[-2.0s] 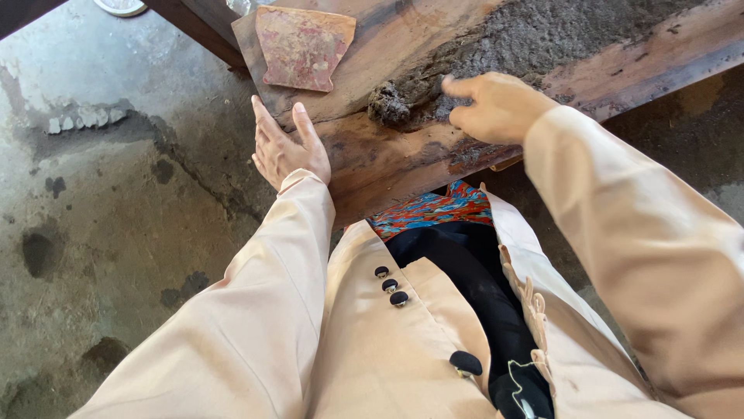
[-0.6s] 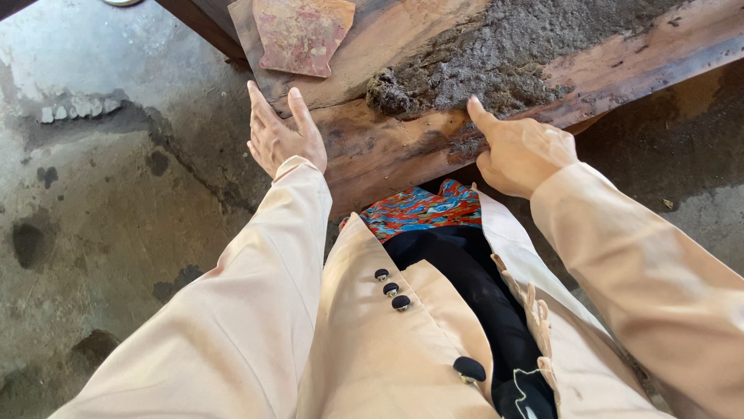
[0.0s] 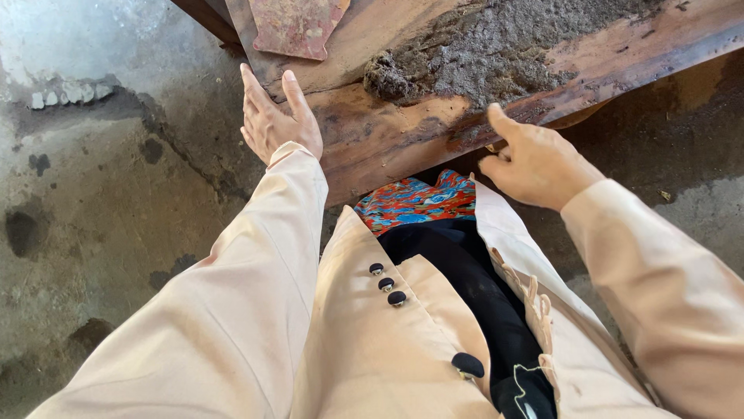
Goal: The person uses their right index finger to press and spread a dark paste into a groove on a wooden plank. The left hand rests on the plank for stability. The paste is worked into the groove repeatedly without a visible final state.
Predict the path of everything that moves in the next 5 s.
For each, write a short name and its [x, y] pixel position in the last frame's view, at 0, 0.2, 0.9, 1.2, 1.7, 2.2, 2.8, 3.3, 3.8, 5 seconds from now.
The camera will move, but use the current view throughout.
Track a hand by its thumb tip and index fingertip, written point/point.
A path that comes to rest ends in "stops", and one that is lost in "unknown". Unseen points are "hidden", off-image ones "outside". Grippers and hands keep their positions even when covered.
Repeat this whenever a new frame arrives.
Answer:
clump of dark fibrous paste: [387, 77] [387, 77] [384, 77] [389, 104] [406, 93] [401, 110] [412, 54] [409, 78] [418, 78] [422, 76]
right hand: [482, 162]/[491, 100] [480, 176]/[492, 113] [415, 129]/[402, 78] [425, 133]/[410, 113] [453, 86]/[445, 62] [408, 121]/[413, 101] [427, 48]/[431, 37] [438, 51]/[437, 44] [459, 81]/[441, 52] [467, 59]/[457, 10]

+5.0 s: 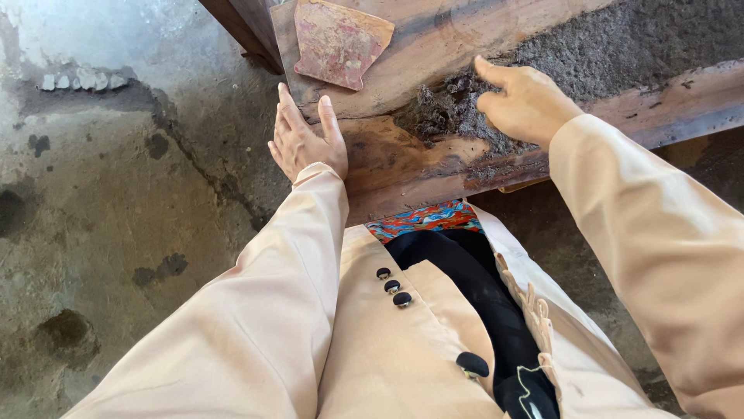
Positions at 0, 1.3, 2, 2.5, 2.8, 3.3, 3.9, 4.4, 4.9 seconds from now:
right hand: [484, 102]/[479, 56] [465, 139]/[455, 93] [481, 128]/[477, 82] [484, 115]/[458, 87] [518, 87]/[475, 78] [522, 145]/[492, 96] [470, 109]/[463, 71] [471, 133]/[477, 87] [495, 102]/[475, 69]

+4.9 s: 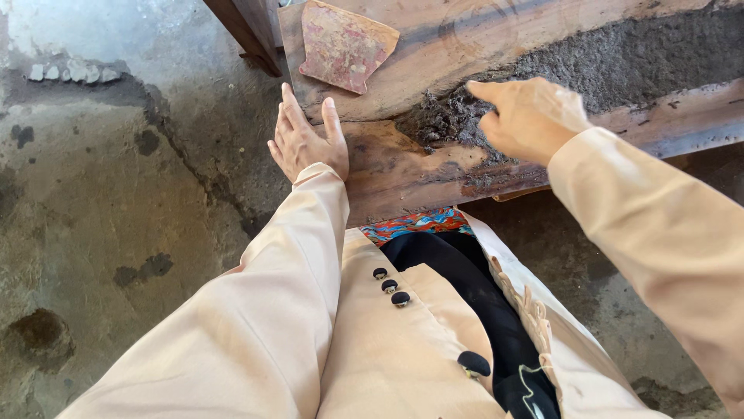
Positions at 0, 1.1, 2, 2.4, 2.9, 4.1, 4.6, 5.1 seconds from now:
right hand: [491, 114]/[473, 81] [474, 128]/[466, 87] [489, 124]/[463, 87] [492, 115]/[472, 88] [485, 125]/[462, 86] [487, 117]/[469, 88] [483, 146]/[464, 102] [487, 133]/[475, 95]

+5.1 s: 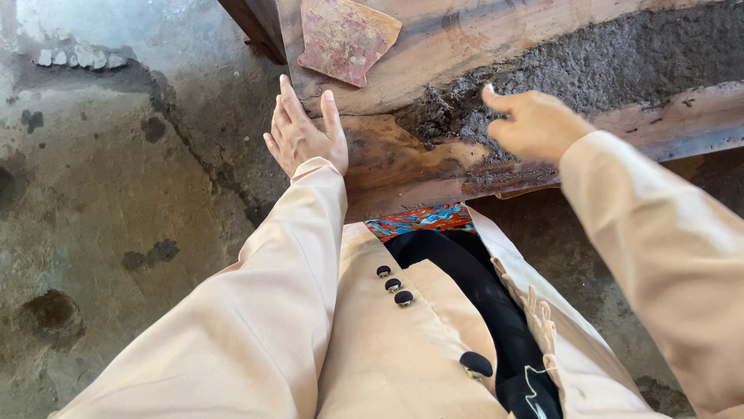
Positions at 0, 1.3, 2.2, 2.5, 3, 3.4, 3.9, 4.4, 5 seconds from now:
right hand: [493, 127]/[482, 87] [519, 88]/[485, 72] [477, 141]/[464, 101] [471, 141]/[460, 117] [478, 115]/[462, 76] [485, 133]/[469, 100] [469, 150]/[460, 119] [473, 139]/[466, 110] [470, 127]/[460, 88]

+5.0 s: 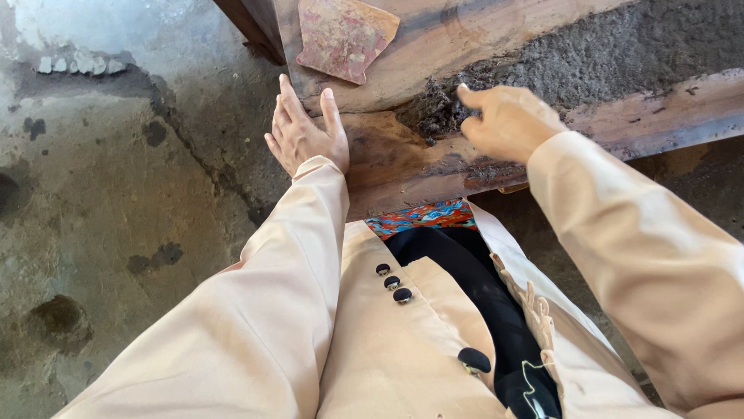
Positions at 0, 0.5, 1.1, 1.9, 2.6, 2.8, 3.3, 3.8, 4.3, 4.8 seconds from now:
clump of dark fibrous paste: [437, 109] [425, 112] [423, 113] stops
right hand: [471, 122]/[460, 83] [473, 143]/[463, 109] [478, 122]/[474, 80] [477, 138]/[478, 95] [482, 139]/[484, 95] [492, 131]/[487, 98] [489, 106]/[486, 71] [450, 158]/[435, 123] [481, 126]/[472, 111] [494, 107]/[485, 79]

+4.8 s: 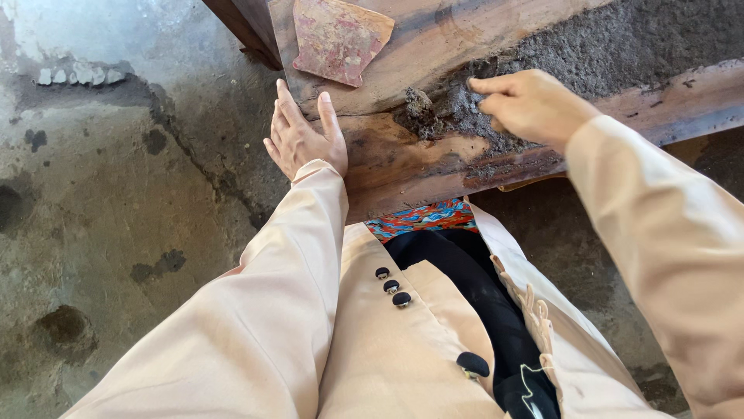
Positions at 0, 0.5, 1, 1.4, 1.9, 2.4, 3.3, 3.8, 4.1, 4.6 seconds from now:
right hand: [491, 106]/[482, 78] [511, 97]/[496, 67] [522, 81]/[517, 58] [521, 87]/[511, 57] [522, 106]/[505, 72] [502, 86]/[505, 42] [518, 71]/[523, 29] [518, 74]/[515, 33] [509, 96]/[509, 58] [516, 98]/[513, 64]

